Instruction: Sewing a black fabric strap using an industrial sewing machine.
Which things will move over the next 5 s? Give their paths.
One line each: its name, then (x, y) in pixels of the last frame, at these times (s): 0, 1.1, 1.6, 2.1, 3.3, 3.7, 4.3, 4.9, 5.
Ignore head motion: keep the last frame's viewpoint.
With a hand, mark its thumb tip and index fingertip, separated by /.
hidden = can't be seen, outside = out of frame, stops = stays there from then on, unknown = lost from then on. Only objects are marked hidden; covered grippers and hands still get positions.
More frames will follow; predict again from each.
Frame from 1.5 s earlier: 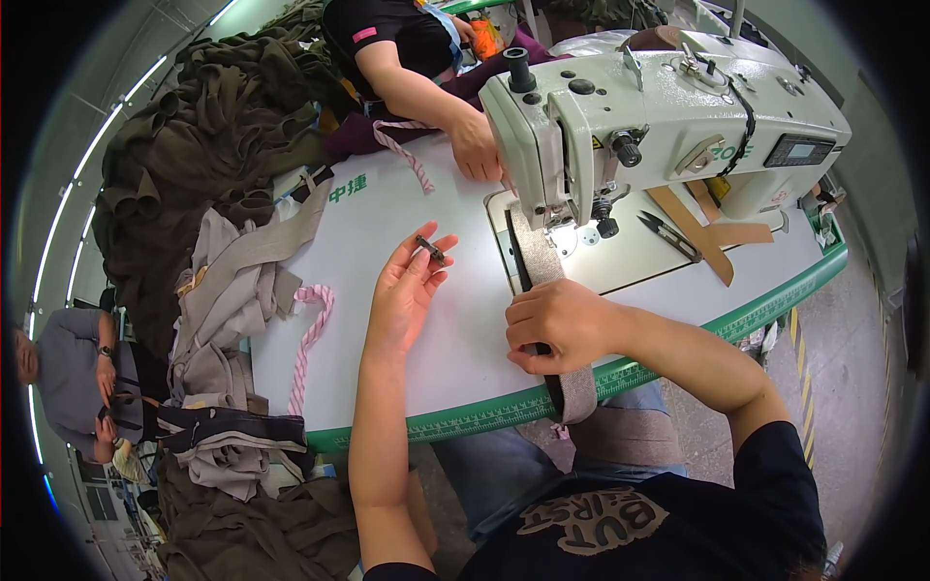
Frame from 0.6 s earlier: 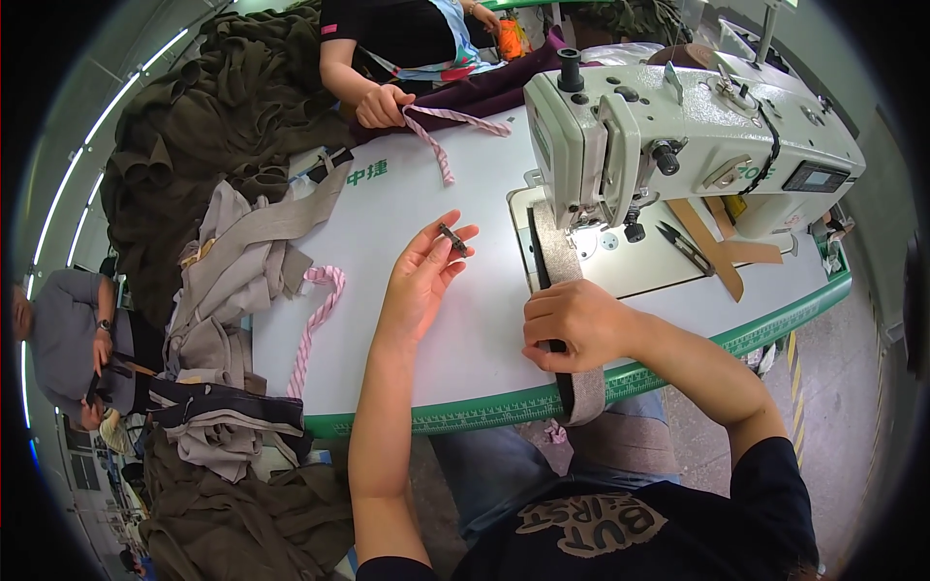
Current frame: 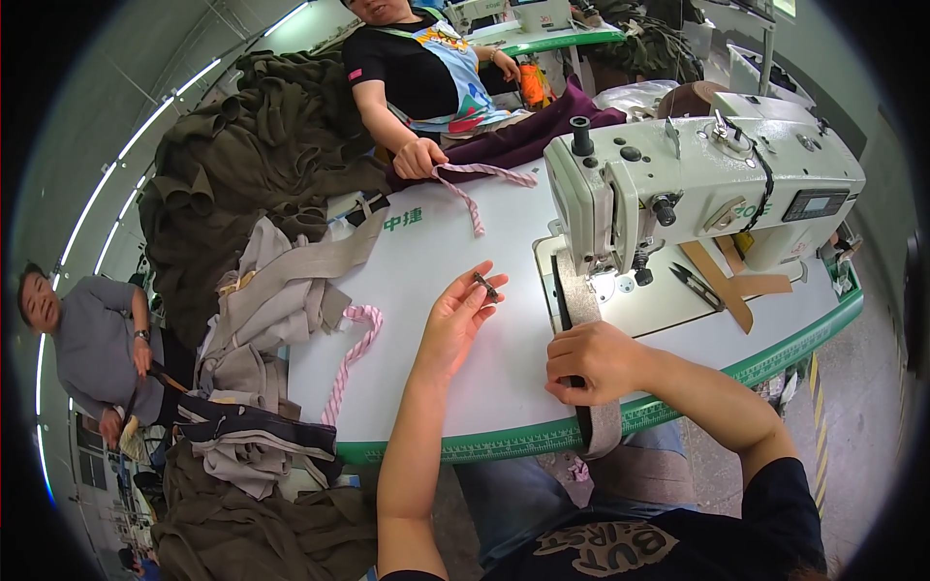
small metal clip: hidden hidden hidden (486, 286) (450, 278) (435, 281) (427, 278) stops

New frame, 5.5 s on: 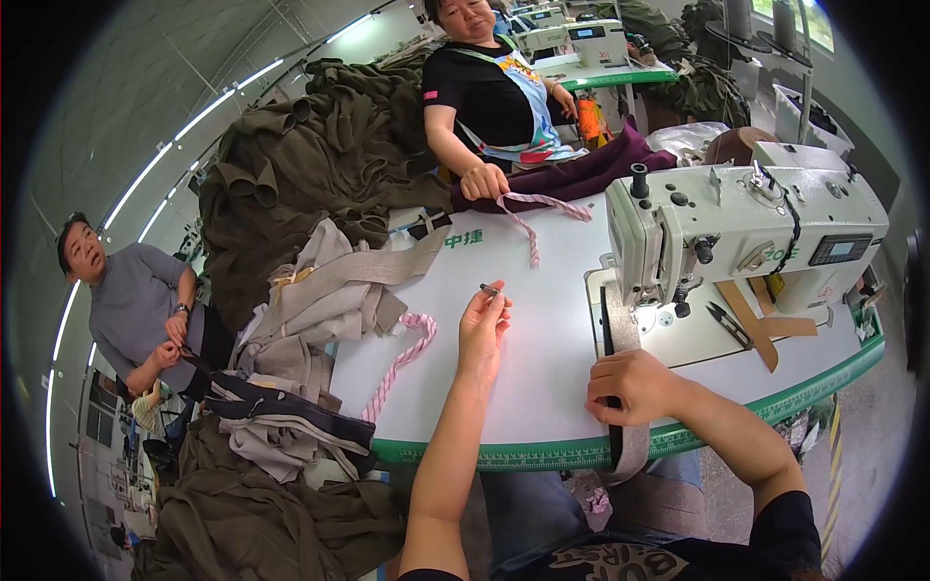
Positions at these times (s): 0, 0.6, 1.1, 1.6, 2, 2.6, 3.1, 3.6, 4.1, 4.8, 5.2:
grey and black fabric strap: (625, 369) (625, 374) (627, 379) (623, 384) (612, 392) (603, 406) (613, 406) (608, 401) (604, 410) (610, 402) (617, 393)
left hand: (501, 296)/(501, 284) (503, 299)/(499, 295) (497, 297)/(489, 290) (503, 367)/(498, 350) (583, 470)/(588, 462) (588, 484)/(595, 475) (603, 495)/(593, 501) (604, 502)/(599, 507) (568, 447)/(571, 438) (497, 300)/(493, 287) (490, 289)/(485, 281)
right hand: (594, 408)/(604, 402) (589, 406)/(605, 401) (592, 411)/(605, 405) (650, 471)/(642, 471) (631, 470)/(637, 460) (618, 503)/(619, 498) (612, 517)/(618, 516) (611, 516)/(628, 500) (608, 513)/(614, 506) (609, 507)/(615, 503) (609, 502)/(614, 500)

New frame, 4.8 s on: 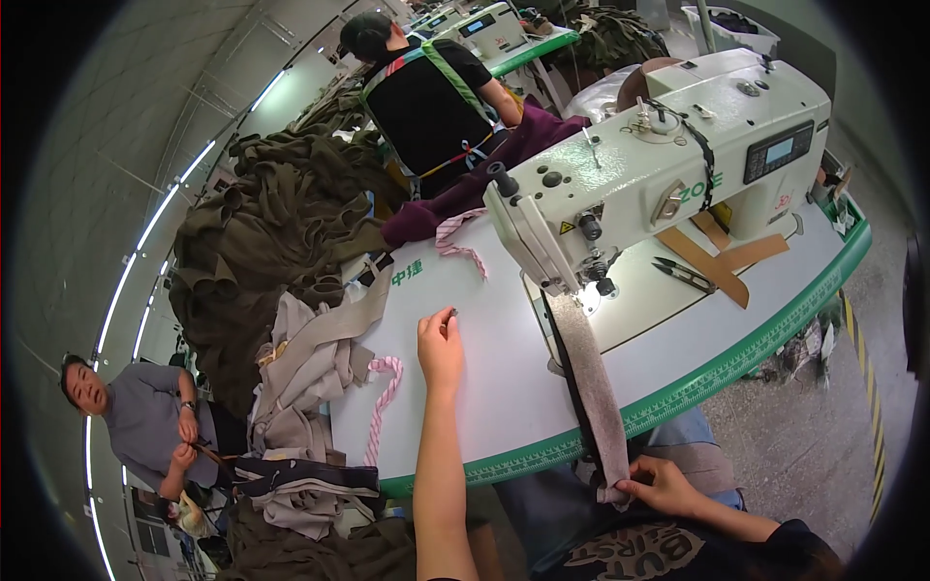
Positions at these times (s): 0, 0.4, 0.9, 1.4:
small metal clip: (452, 312) (431, 309) (451, 314) (430, 304)
grey and black fabric strap: (590, 385) (597, 372) (606, 363) (613, 358)
left hand: (452, 321)/(444, 309) (439, 314)/(434, 308) (451, 312)/(442, 307) (438, 308)/(432, 300)
right hand: (618, 487)/(626, 480) (619, 480)/(626, 477) (623, 468)/(628, 464) (628, 467)/(631, 458)

